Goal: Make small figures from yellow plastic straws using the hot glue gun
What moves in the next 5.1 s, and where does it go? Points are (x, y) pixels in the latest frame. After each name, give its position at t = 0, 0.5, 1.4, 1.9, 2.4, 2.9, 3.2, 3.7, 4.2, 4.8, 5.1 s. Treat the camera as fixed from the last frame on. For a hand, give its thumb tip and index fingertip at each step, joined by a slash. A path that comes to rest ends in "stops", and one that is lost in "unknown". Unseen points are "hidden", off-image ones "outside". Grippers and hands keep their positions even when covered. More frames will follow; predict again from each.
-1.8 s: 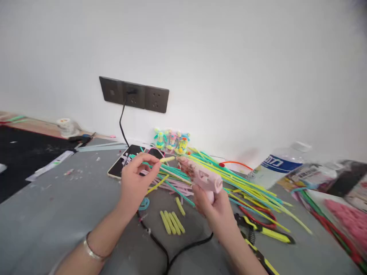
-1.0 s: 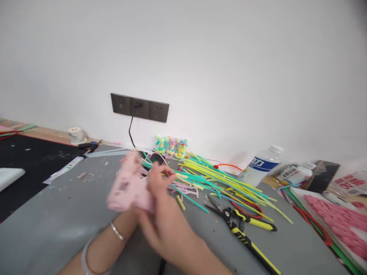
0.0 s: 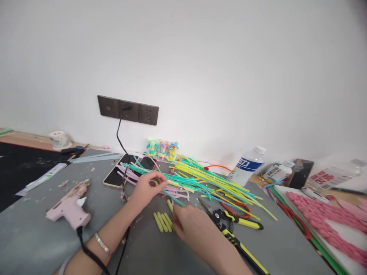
short yellow straw piece: (162, 183) (170, 177) (172, 177) (168, 172) stops
short yellow straw piece: (158, 222) (158, 222) (158, 222) (158, 222) (158, 222) (158, 222) (158, 222) (158, 222) (158, 222) (158, 213) (172, 194)
short yellow straw piece: (163, 222) (163, 222) (163, 222) (163, 222) (161, 223) (162, 221) (164, 217) (167, 209) stops
short yellow straw piece: (167, 222) (167, 222) (167, 222) (167, 222) (167, 222) (172, 219) (170, 205) (178, 192) (167, 227) stops
short yellow straw piece: (170, 221) (181, 207) (186, 171) hidden hidden hidden hidden (174, 205) stops
short yellow straw piece: (170, 205) (170, 205) (170, 205) (168, 211) (159, 203) stops
left hand: (167, 182)/(166, 184) (163, 178)/(162, 180) (164, 177)/(163, 180) (160, 173)/(159, 174) stops
right hand: (180, 221)/(176, 220) (192, 213)/(188, 215) (190, 173)/(188, 174) (173, 211)/(168, 211) (164, 230)/(160, 221) (174, 224)/(161, 217) (174, 212)/(166, 211) (174, 195)/(173, 192) (164, 215)/(161, 216) (164, 215)/(162, 216) (168, 200)/(164, 187)

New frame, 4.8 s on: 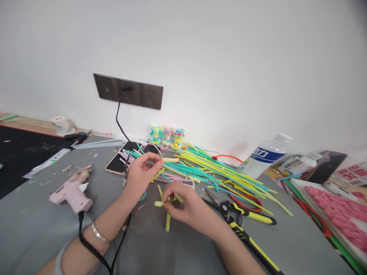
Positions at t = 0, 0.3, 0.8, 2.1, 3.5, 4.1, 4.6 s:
short yellow straw piece: (170, 160) (170, 160) (171, 160) (178, 171) (177, 174) (179, 174) (181, 177)
short yellow straw piece: (159, 204) (175, 186) (187, 176) (183, 174) (180, 177) (181, 177) (183, 179)
left hand: (163, 161)/(162, 163) (163, 161)/(161, 163) (163, 161)/(161, 163) (172, 172)/(170, 173) (175, 173)/(170, 174) (174, 173)/(170, 175) (174, 175)/(172, 177)
right hand: (166, 205)/(164, 206) (171, 190)/(166, 176) (190, 170)/(187, 173) (188, 172)/(188, 174) (184, 175)/(184, 179) (187, 172)/(185, 175) (186, 174)/(184, 179)

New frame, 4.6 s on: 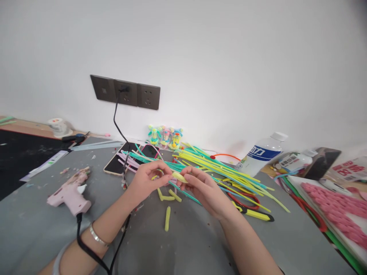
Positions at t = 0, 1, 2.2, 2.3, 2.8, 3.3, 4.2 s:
left hand: (171, 175)/(169, 177) (171, 177)/(170, 179) (175, 177)/(174, 172) (176, 178)/(175, 171) (176, 178)/(175, 175) (172, 175)/(173, 176) (170, 177)/(172, 179)
right hand: (183, 174)/(181, 179) (182, 177)/(180, 174) (183, 174)/(185, 168) (183, 173)/(186, 166) (182, 178)/(180, 171) (179, 180)/(183, 166) (182, 178)/(181, 178)

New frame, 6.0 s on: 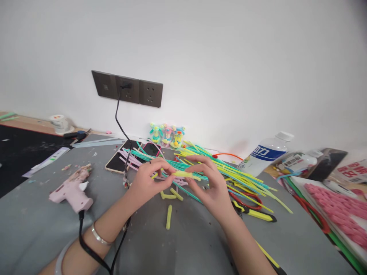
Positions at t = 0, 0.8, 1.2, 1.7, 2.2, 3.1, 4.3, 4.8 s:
short yellow straw piece: (181, 173) (180, 176) (181, 178) (180, 178) (180, 180) (181, 176) (158, 212) (158, 212)
short yellow straw piece: (182, 175) (182, 177) (183, 178) (182, 180) (181, 180) (182, 176) (160, 214) (160, 214)
left hand: (171, 175)/(173, 177) (173, 176)/(175, 178) (173, 177)/(176, 180) (172, 180)/(175, 181) (170, 181)/(174, 183) (172, 176)/(174, 179) (164, 161)/(169, 164) (165, 162)/(156, 175)
right hand: (187, 176)/(186, 175) (187, 177)/(187, 179) (184, 179)/(183, 180) (184, 180)/(180, 181) (184, 181)/(181, 183) (189, 176)/(187, 178) (166, 196)/(168, 204) (201, 166)/(200, 183)

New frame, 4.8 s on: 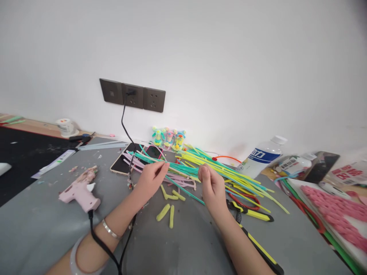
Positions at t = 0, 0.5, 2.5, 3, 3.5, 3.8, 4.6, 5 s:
pink hot glue gun: (79, 191) (79, 191) (79, 191) (76, 188) (178, 132) (207, 148) (201, 147) (201, 146)
translucent glue stick: hidden hidden (165, 165) (156, 164) (159, 165) (159, 174) (166, 182) (164, 184)
left hand: (169, 164)/(160, 176) (177, 170)/(169, 184) (148, 148)/(156, 156) (160, 153)/(159, 169) (165, 159)/(170, 159) (167, 161)/(176, 162) (177, 170)/(187, 173) (177, 169)/(187, 174)
right hand: (202, 167)/(202, 184) (115, 147)/(114, 149) (164, 155)/(164, 160) (78, 207)/(84, 174) (164, 155)/(176, 132) (201, 157)/(210, 147) (196, 160)/(206, 146) (197, 161)/(206, 146)

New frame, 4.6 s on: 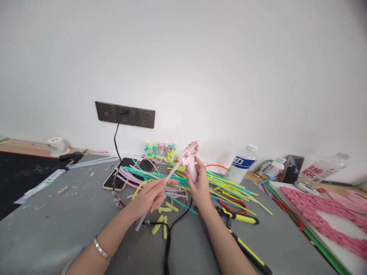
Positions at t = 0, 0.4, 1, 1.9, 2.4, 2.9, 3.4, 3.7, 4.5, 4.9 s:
pink hot glue gun: (190, 158) (189, 158) (188, 158) (184, 161) (184, 160) (182, 160) (182, 160) (182, 161) (199, 160) (207, 162)
translucent glue stick: (158, 194) (156, 196) (154, 197) (152, 198) (149, 203) (150, 205) (154, 208) (154, 209) (248, 216) (251, 183)
left hand: (168, 181)/(178, 184) (168, 180)/(178, 184) (165, 180)/(177, 184) (167, 181)/(176, 178) (166, 181)/(176, 177) (167, 181)/(175, 179) (171, 183)/(176, 181) (170, 184)/(177, 186) (169, 196)/(164, 203) (168, 218)/(167, 221)
right hand: (186, 171)/(194, 157) (186, 172)/(194, 157) (187, 173)/(192, 157) (185, 173)/(195, 154) (184, 175)/(194, 154) (183, 174)/(192, 154) (182, 175)/(190, 155) (183, 175)/(189, 156) (197, 167)/(191, 164) (201, 165)/(194, 178)

